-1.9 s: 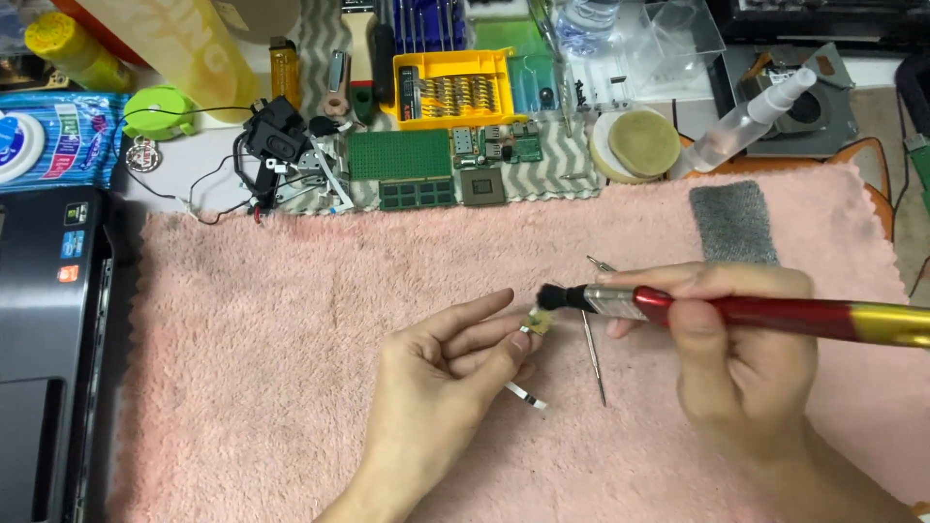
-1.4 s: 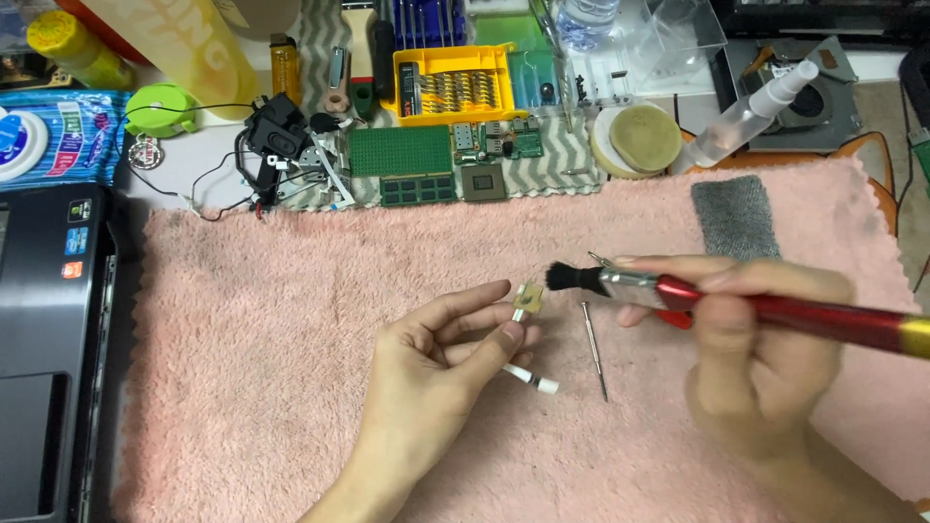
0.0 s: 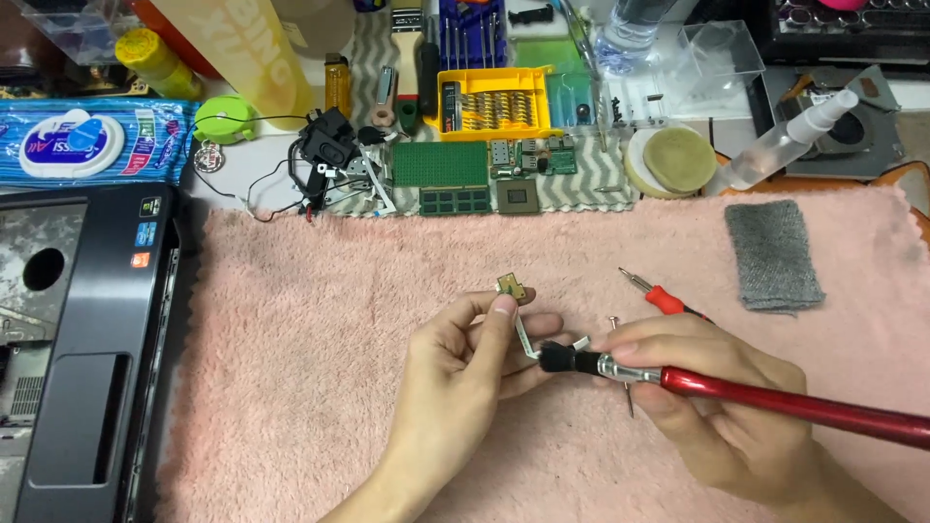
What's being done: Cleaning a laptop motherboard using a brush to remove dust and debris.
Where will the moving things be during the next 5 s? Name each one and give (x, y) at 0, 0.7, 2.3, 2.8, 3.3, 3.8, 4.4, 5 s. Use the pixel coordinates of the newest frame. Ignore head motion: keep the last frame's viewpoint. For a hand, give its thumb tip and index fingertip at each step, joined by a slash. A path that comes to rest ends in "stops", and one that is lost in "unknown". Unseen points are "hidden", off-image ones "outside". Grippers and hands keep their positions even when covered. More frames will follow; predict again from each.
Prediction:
red and yellow handled brush: (756, 397) (768, 285) outside outside outside outside (689, 264) (608, 292)
small circuit board with white ribbon cable: (514, 302) (498, 287) hidden hidden hidden (356, 155) stops
green laptop motherboard: hidden hidden outside outside outside (628, 392) (381, 376) (406, 370)
red-handled screwdriver: (663, 299) (663, 299) (663, 299) (663, 299) (663, 299) (659, 298) (655, 297) (699, 263)
left hand: (509, 304)/(534, 305) (491, 290)/(519, 281) unknown
right hand: (642, 390)/(625, 354) (690, 288)/(669, 282) outside outside outside (871, 334)/(813, 346) (658, 310)/(661, 291) (592, 350)/(609, 327)

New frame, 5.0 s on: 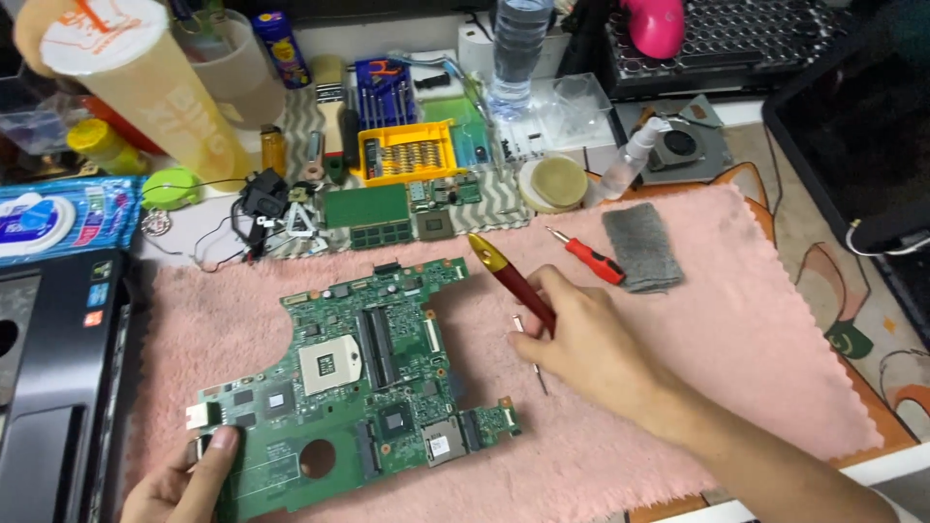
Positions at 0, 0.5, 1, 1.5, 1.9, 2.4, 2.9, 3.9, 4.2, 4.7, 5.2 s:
red and yellow handled brush: (523, 293) (615, 201) (683, 212) (691, 204) (591, 202) (472, 190) (575, 200) (523, 153) (652, 198) (683, 166) (639, 250)
green laptop motherboard: (360, 385) (428, 395) (467, 385) (469, 392) (477, 387) stops
red-handled screwdriver: (589, 257) (589, 257) (589, 257) (589, 257) (589, 257) (589, 257) (589, 257) (496, 207) stops
thin silver precision screwdriver: (529, 353) (590, 228) (593, 240) (593, 240) (580, 235) (498, 221) stops
small gray cloth: (641, 247) (641, 247) (644, 247) (670, 241) hidden hidden hidden (682, 251) stops
left hand: (234, 436)/(253, 421) (308, 429)/(321, 402) (362, 415)/(366, 402) (322, 394)/(328, 409) (414, 349)/(411, 349) (401, 316)/(405, 318) (393, 311)/(397, 311) (384, 309)/(389, 307) (399, 320)/(402, 318) (424, 330)/(422, 314) (426, 330)/(425, 322)
right hand: (517, 344)/(528, 322) (593, 240)/(579, 226) (637, 240)/(663, 220) (648, 239)/(656, 220) (587, 243)/(577, 227) (500, 219)/(492, 199) (563, 253)/(559, 217) (496, 192)/(497, 190) (611, 163)/(572, 219) (606, 246)/(595, 237) (564, 277)/(553, 265)

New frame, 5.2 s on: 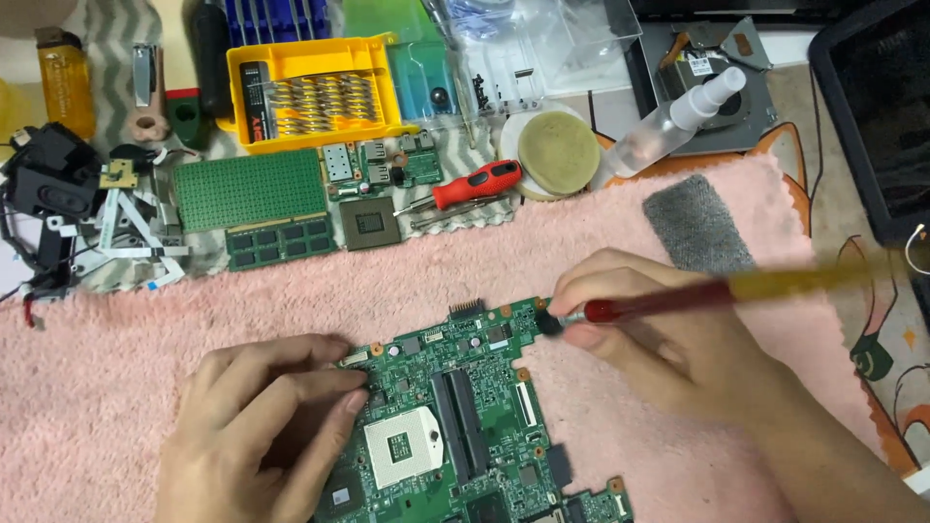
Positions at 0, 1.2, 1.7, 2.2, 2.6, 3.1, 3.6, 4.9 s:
red and yellow handled brush: (690, 298) (658, 275) (692, 302) (665, 312) (659, 278) (662, 284) (678, 285) (686, 310)
right hand: (570, 327)/(551, 302) (570, 325)/(564, 320) (576, 321)/(567, 317) (557, 316)/(555, 317) (563, 311)/(558, 311) (554, 317)/(550, 319) (547, 326)/(540, 321) (538, 336)/(531, 333)

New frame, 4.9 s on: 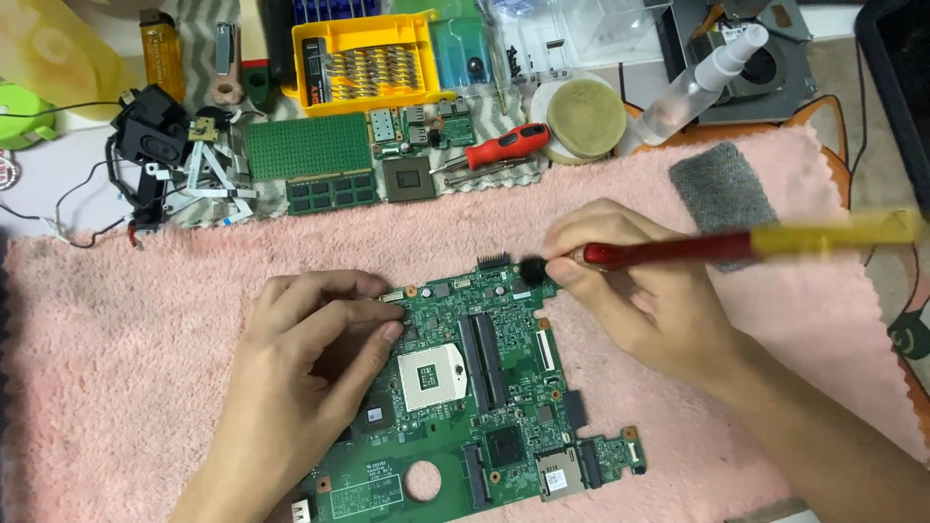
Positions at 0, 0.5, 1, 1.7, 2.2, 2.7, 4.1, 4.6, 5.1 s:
red and yellow handled brush: (697, 248) (706, 241) (689, 247) (672, 233) (723, 202) (675, 217) (741, 167) (699, 237) (708, 237)
right hand: (556, 275)/(550, 273) (558, 275)/(551, 275) (557, 275)/(552, 271) (556, 257)/(556, 259) (579, 244)/(571, 255) (583, 256)/(576, 265) (642, 237)/(616, 214) (591, 285)/(569, 262) (599, 291)/(572, 274)

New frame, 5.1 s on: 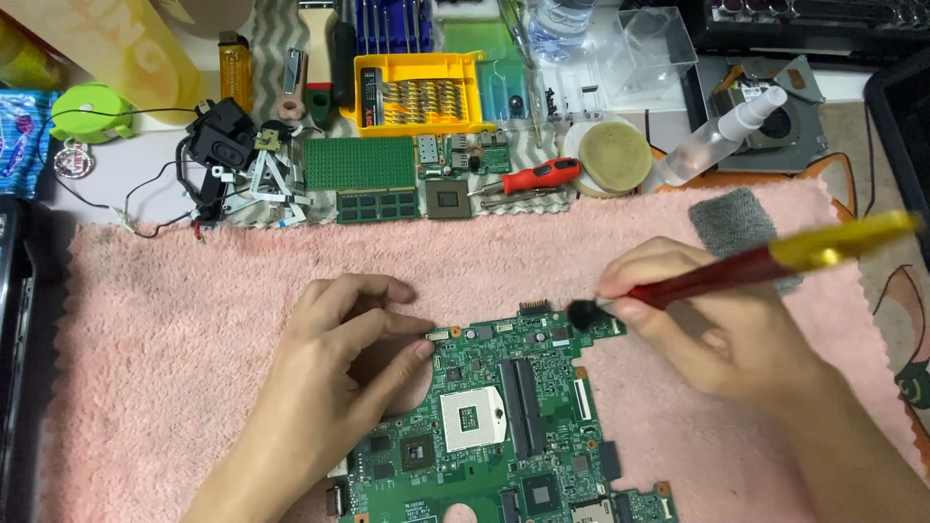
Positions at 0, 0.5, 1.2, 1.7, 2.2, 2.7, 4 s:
red and yellow handled brush: (727, 272) (737, 219) (723, 239) (730, 226) (709, 262) (731, 337) (731, 344)
right hand: (621, 315)/(597, 297) (695, 238)/(638, 253) (626, 296)/(602, 281) (658, 261)/(618, 248) (669, 268)/(617, 234) (690, 320)/(706, 295) (684, 327)/(734, 304)

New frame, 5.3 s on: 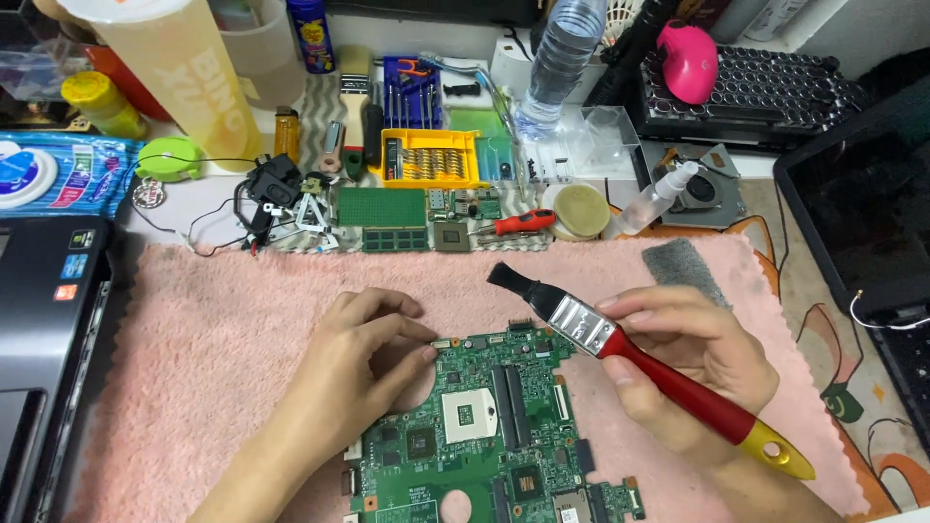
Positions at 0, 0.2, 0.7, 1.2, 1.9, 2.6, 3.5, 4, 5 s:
red and yellow handled brush: (654, 370) (653, 375) (641, 379) (629, 319) (637, 278) (646, 297) (644, 341) (649, 301) (630, 298)
right hand: (613, 358)/(631, 321) (612, 364)/(632, 328) (601, 371)/(617, 333) (579, 339)/(560, 315) (561, 310)/(554, 295) (571, 328)/(563, 309) (573, 353)/(567, 341) (582, 323)/(574, 313) (567, 324)/(561, 325)

